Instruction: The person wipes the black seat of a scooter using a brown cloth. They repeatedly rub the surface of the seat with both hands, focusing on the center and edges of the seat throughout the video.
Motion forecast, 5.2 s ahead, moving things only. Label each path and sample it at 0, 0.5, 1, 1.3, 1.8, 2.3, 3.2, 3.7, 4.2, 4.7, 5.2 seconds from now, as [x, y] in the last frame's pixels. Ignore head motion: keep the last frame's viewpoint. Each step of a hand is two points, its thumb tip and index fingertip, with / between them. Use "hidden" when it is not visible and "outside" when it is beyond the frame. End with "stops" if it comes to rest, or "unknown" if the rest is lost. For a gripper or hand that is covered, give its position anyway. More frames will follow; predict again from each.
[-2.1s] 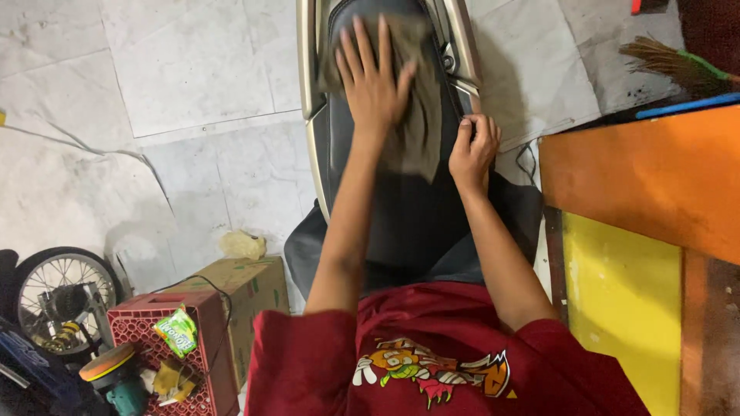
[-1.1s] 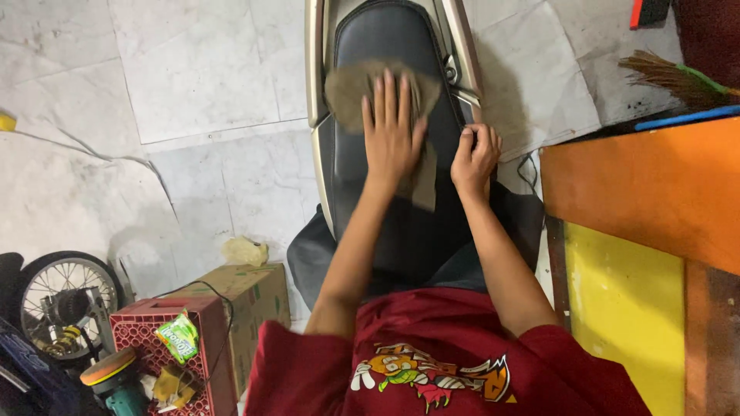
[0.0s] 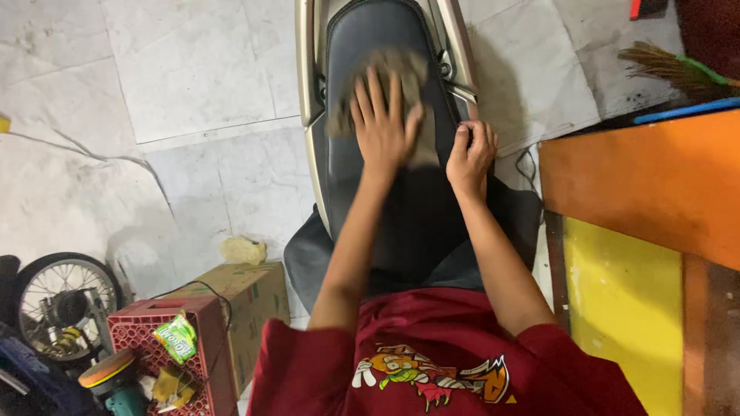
brown cloth: [387, 98] [400, 137] [382, 48] [393, 140] [387, 68] [386, 45] [382, 25] [383, 95] [399, 129] [379, 18] [404, 164]
left hand: [420, 107]/[394, 73] [428, 181]/[417, 148] [405, 68]/[387, 29] [418, 182]/[411, 150] [407, 100]/[397, 64] [410, 74]/[392, 38] [404, 67]/[378, 35] [411, 116]/[389, 92] [413, 167]/[392, 142] [397, 67]/[371, 38] [397, 159]/[392, 134]
right hand: [464, 126]/[464, 127] [463, 127]/[463, 128] [464, 126]/[463, 128] [463, 128]/[463, 130] [463, 128]/[463, 128] [464, 127]/[464, 128] [463, 128]/[463, 129] [462, 129]/[463, 131] [463, 129]/[463, 130] [463, 126]/[463, 127] [402, 154]/[420, 125]

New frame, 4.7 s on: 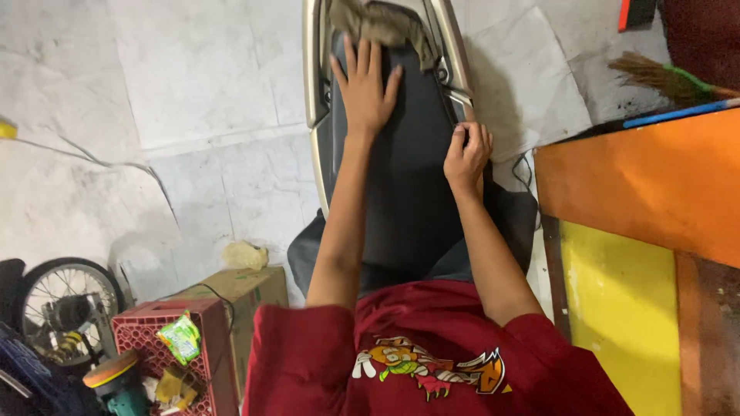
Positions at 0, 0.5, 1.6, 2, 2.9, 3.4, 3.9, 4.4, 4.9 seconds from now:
brown cloth: [382, 25] [407, 155] [383, 189] [367, 99] [356, 60] [372, 87] [377, 95] [381, 94] [374, 72]
left hand: [398, 70]/[374, 44] [400, 151]/[395, 127] [323, 175]/[310, 157] [329, 47]/[324, 7] [398, 70]/[387, 26] [394, 101]/[385, 62] [399, 155]/[396, 124] [409, 120]/[399, 82] [403, 58]/[389, 17]
right hand: [460, 126]/[460, 128] [405, 144]/[422, 118] [467, 154]/[450, 150] [411, 30]/[394, 18] [431, 126]/[441, 111] stops

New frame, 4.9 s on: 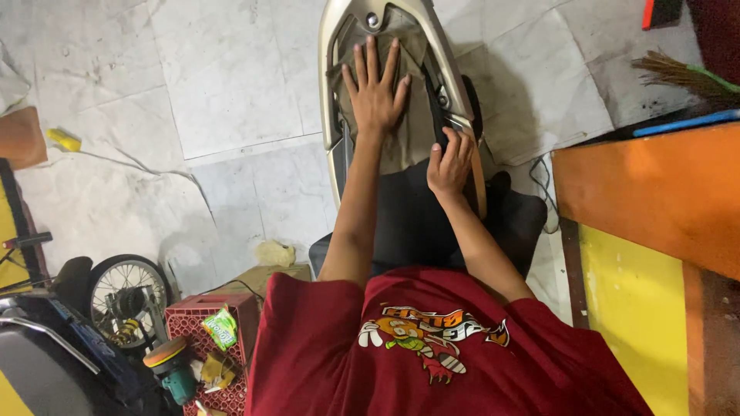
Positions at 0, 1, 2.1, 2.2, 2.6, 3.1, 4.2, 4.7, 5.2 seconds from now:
brown cloth: [384, 95] [393, 131] [367, 72] [373, 75] [390, 149] [389, 107] stops
left hand: [409, 81]/[396, 47] [421, 178]/[417, 144] [396, 95]/[389, 62] [403, 106]/[394, 73] [412, 174]/[403, 143] [407, 154]/[401, 125] [401, 118]/[391, 92] [410, 166]/[404, 138] [408, 145]/[403, 115]
right hand: [439, 141]/[446, 129] [460, 137]/[461, 126] [458, 136]/[460, 127] [458, 136]/[460, 128] [458, 141]/[459, 130] stops

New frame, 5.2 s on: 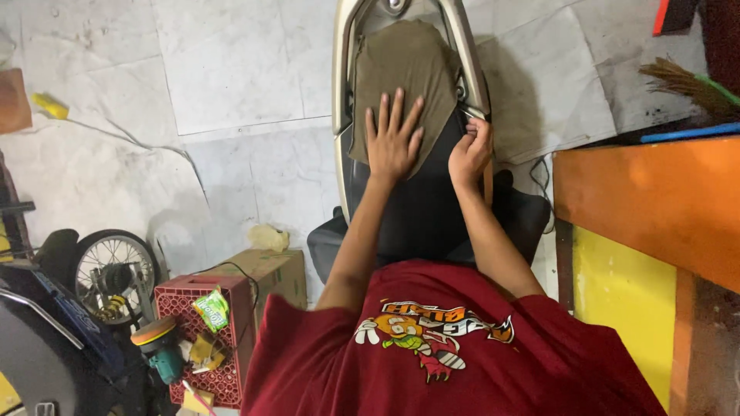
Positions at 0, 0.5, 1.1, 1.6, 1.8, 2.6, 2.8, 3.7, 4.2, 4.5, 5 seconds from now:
brown cloth: [402, 92] [399, 74] [403, 98] [402, 131] [403, 120] [403, 106] [399, 107] [418, 164] [401, 104] [421, 103] [440, 165]
left hand: [421, 130]/[419, 98] [423, 93]/[421, 58] [405, 172]/[411, 151] [420, 164]/[415, 141] [435, 115]/[430, 77] [420, 108]/[424, 73] [426, 131]/[421, 96] [431, 193]/[441, 166] [431, 144]/[427, 113] [424, 132]/[435, 104] [439, 185]/[445, 154]
right hand: [471, 134]/[471, 122] [473, 131]/[472, 120] [473, 135]/[472, 123] [473, 132]/[471, 122] [473, 132]/[472, 120] [473, 132]/[474, 119] [475, 130]/[478, 118] [476, 130]/[478, 119] [480, 154]/[488, 148] stops

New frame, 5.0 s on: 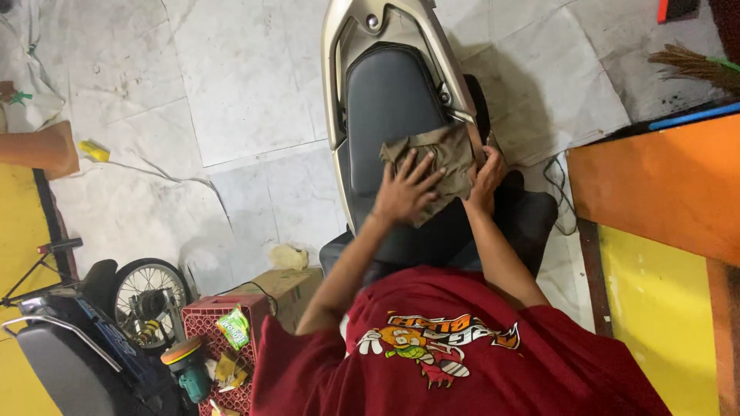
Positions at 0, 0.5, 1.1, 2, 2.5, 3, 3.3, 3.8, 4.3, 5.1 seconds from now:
brown cloth: [432, 165] [383, 121] [387, 95] [397, 133] [386, 93] [407, 144] [397, 94] [382, 108] [398, 169] [404, 197]
left hand: [434, 184]/[437, 154] [411, 148]/[395, 116] [401, 104]/[377, 74] [424, 180]/[422, 151] [398, 102]/[385, 72] [412, 144]/[410, 117] [417, 123]/[409, 91] [393, 117]/[381, 90] [423, 206]/[428, 181] [411, 189]/[409, 165]
right hand: [474, 157]/[485, 148] [475, 156]/[485, 147] [477, 153]/[485, 145] [475, 156]/[484, 147] [475, 154]/[484, 146] [475, 156]/[484, 149] [474, 156]/[484, 147] [473, 154]/[483, 145] [479, 150]/[489, 143] [412, 206]/[413, 191]

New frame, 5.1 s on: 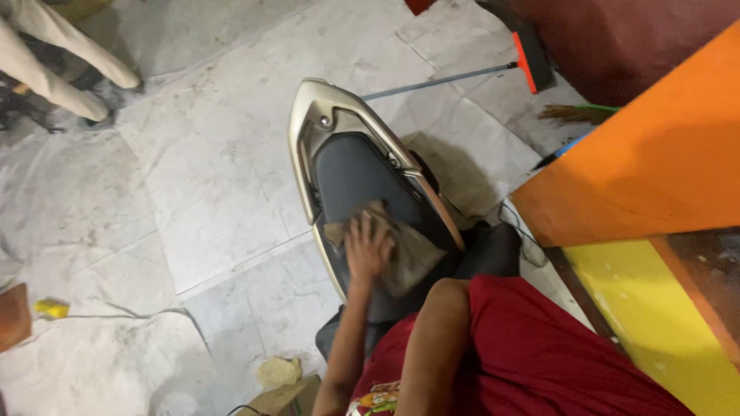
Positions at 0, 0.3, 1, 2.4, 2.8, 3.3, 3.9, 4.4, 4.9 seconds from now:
brown cloth: [385, 245] [352, 188] [352, 195] [352, 172] [385, 245] [341, 177] [346, 167] [365, 212] [375, 215]
left hand: [389, 236]/[381, 216] [364, 186]/[347, 166] [362, 189]/[347, 169] [355, 175]/[344, 154] [391, 250]/[391, 227] [392, 221]/[386, 195] [363, 178]/[350, 155] [372, 212]/[364, 190] [407, 254]/[402, 229]
right hand: [393, 221]/[391, 211] [499, 229]/[494, 222] [396, 230]/[395, 227] [432, 199]/[435, 191] stops

